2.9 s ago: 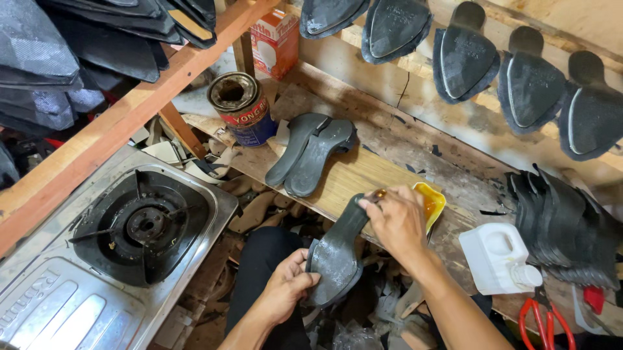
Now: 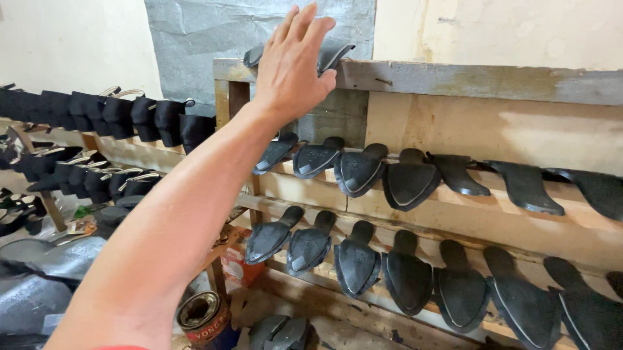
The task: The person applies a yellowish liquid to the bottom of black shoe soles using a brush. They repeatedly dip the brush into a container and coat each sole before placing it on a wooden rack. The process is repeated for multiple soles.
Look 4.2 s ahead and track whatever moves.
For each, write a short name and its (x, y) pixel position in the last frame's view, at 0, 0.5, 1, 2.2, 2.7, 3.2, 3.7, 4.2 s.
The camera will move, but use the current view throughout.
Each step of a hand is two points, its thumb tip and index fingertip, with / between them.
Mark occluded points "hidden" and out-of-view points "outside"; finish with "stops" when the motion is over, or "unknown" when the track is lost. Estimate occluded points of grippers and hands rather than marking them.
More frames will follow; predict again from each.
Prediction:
left hand: (328, 68)/(328, 17) (310, 142)/(302, 108) outside outside outside outside outside outside

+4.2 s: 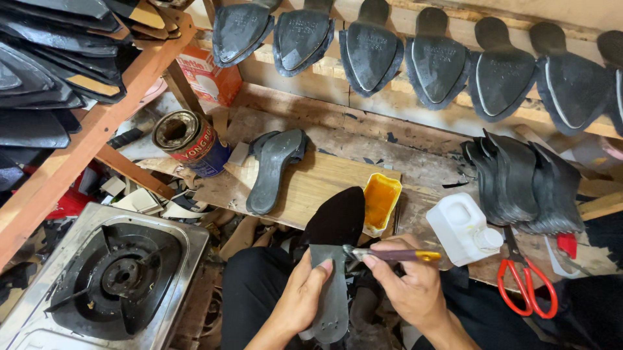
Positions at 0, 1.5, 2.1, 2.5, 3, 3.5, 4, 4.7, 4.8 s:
black pointed shoe sole: (331, 258) (317, 227) (308, 215) (302, 218) (363, 294) (337, 281) (322, 273) (327, 271) (333, 274)
brush with dark purple handle and yellow tip: (391, 256) (398, 283) (385, 311) (424, 282) (443, 239) (422, 208) (404, 196) (415, 213) (418, 206)
left hand: (327, 265)/(332, 244) (319, 233)/(324, 219) (312, 224)/(315, 212) (313, 229)/(310, 213) (303, 284)/(330, 276) (332, 303)/(329, 288) (321, 288)/(318, 278) (321, 295)/(321, 276) (326, 298)/(326, 279)
right hand: (371, 258)/(377, 248) (370, 285)/(376, 273) (357, 298)/(366, 290) (395, 276)/(404, 260) (415, 266)/(432, 217) (405, 213)/(406, 202) (388, 204)/(395, 200) (402, 220)/(402, 221) (402, 217)/(402, 212)

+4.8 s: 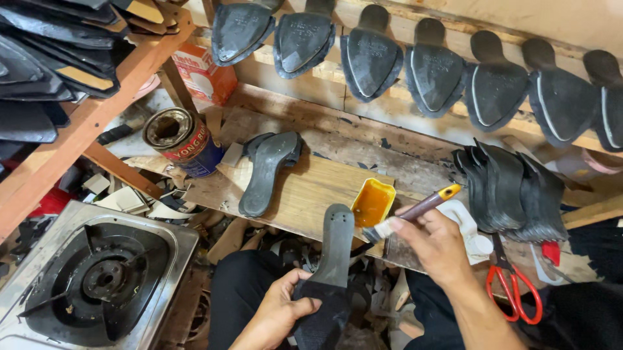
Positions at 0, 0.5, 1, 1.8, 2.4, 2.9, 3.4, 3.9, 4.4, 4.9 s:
black pointed shoe sole: (329, 280) (334, 278) (327, 270) (337, 279) (346, 240) (312, 250) (320, 258) (339, 268) (330, 270) (328, 267)
brush with dark purple handle and yellow tip: (413, 212) (396, 238) (373, 281) (445, 219) (392, 220) (405, 201) (399, 197) (402, 223) (397, 249) (397, 271)
left hand: (318, 303)/(318, 284) (323, 302)/(324, 280) (318, 293)/(318, 273) (307, 286)/(309, 274) (309, 255)/(300, 218) (304, 252)/(309, 241) (312, 255)/(318, 242) (332, 263)/(341, 253) (323, 257)/(331, 246) (318, 241)/(324, 231)
right hand: (397, 223)/(396, 217) (375, 242)/(383, 234) (359, 288)/(365, 276) (420, 223)/(424, 214) (362, 248)/(374, 202) (394, 203)/(390, 195) (385, 205)/(388, 203) (379, 239)/(383, 228) (375, 260)/(381, 251) (370, 275)/(378, 266)

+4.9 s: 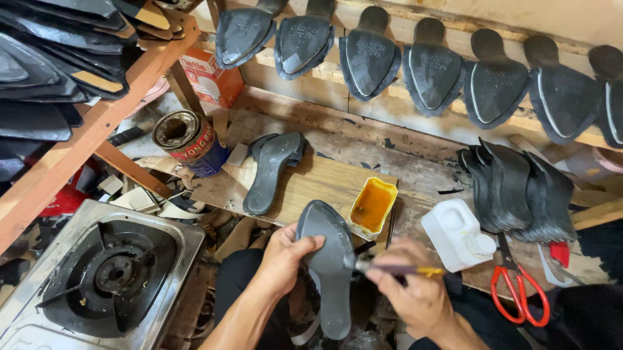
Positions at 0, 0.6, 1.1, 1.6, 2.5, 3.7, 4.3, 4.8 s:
black pointed shoe sole: (329, 264) (326, 258) (319, 245) (321, 247) (317, 228) (353, 286) (347, 270) (347, 268)
brush with dark purple handle and yellow tip: (396, 268) (388, 279) (392, 298) (403, 276) (395, 308) (428, 234) (419, 244) (399, 271)
left hand: (319, 239)/(326, 230) (310, 223)/(313, 218) (297, 212)/(300, 208) (294, 211)/(296, 208) (286, 207)/(287, 202) (299, 320)/(310, 302) (315, 308)/(320, 294) (315, 311)/(319, 296)
right hand: (370, 272)/(377, 263) (368, 287)/(373, 276) (378, 310)/(380, 300) (381, 283)/(383, 271) (371, 299)/(381, 286) (402, 267)/(412, 213) (396, 243)/(404, 228) (373, 274)/(376, 261)

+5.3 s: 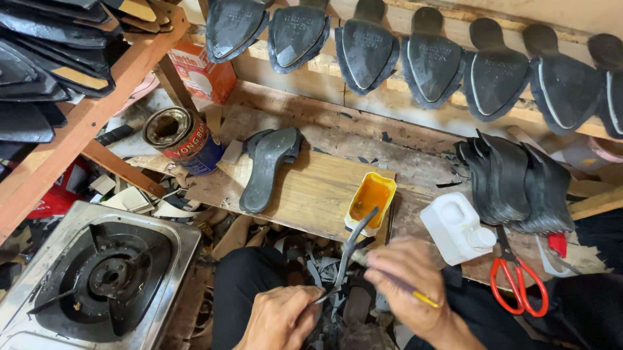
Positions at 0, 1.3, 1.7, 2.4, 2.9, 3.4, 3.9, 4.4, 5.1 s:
black pointed shoe sole: (345, 262) (310, 261) (308, 263) (329, 266) (331, 269) (325, 262) (328, 260) (322, 257) (304, 252)
brush with dark purple handle and yellow tip: (395, 280) (404, 198) (400, 199) (406, 234) (425, 211) (406, 242) (427, 223) (376, 253) (385, 239)
left hand: (313, 310)/(316, 294) (301, 301)/(295, 293) (295, 302)/(291, 293) (299, 311)/(303, 300) (305, 314)/(301, 307) (309, 307)/(315, 272) (310, 304)/(303, 291) (308, 297)/(301, 285) (296, 272)/(292, 259)
right hand: (367, 272)/(372, 258) (387, 204)/(392, 198) (384, 210)/(389, 205) (377, 232)/(385, 221) (400, 215)/(400, 205) (379, 245)/(380, 229) (397, 225)/(399, 212) (355, 263)/(354, 253) (367, 251)/(367, 239)

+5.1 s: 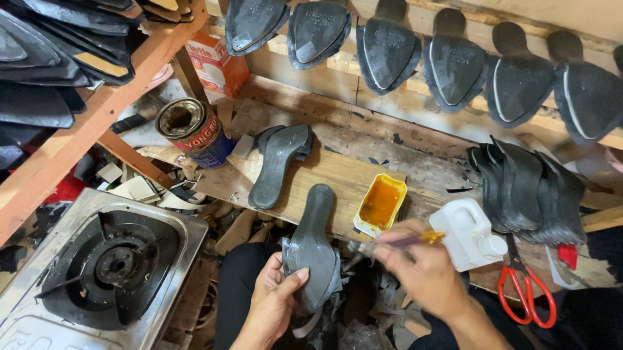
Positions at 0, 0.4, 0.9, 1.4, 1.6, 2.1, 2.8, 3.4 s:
black pointed shoe sole: (312, 251) (318, 251) (330, 248) (330, 242) (339, 243) (331, 240) (341, 264) (334, 257)
brush with dark purple handle and yellow tip: (397, 242) (393, 198) (412, 222) (422, 253) (400, 239) (373, 309) (384, 256) (371, 334)
left hand: (304, 270)/(300, 257) (310, 272)/(308, 254) (321, 268)/(322, 249) (324, 259)/(324, 239) (332, 260)/(332, 239) (326, 259)/(325, 238) (326, 304)/(334, 273) (319, 286)/(328, 264)
right hand: (378, 253)/(379, 241) (383, 204)/(388, 200) (393, 235)/(393, 223) (388, 257)/(398, 246) (376, 245)/(382, 236) (354, 320)/(358, 307) (359, 263)/(365, 250) (347, 336)/(352, 322)

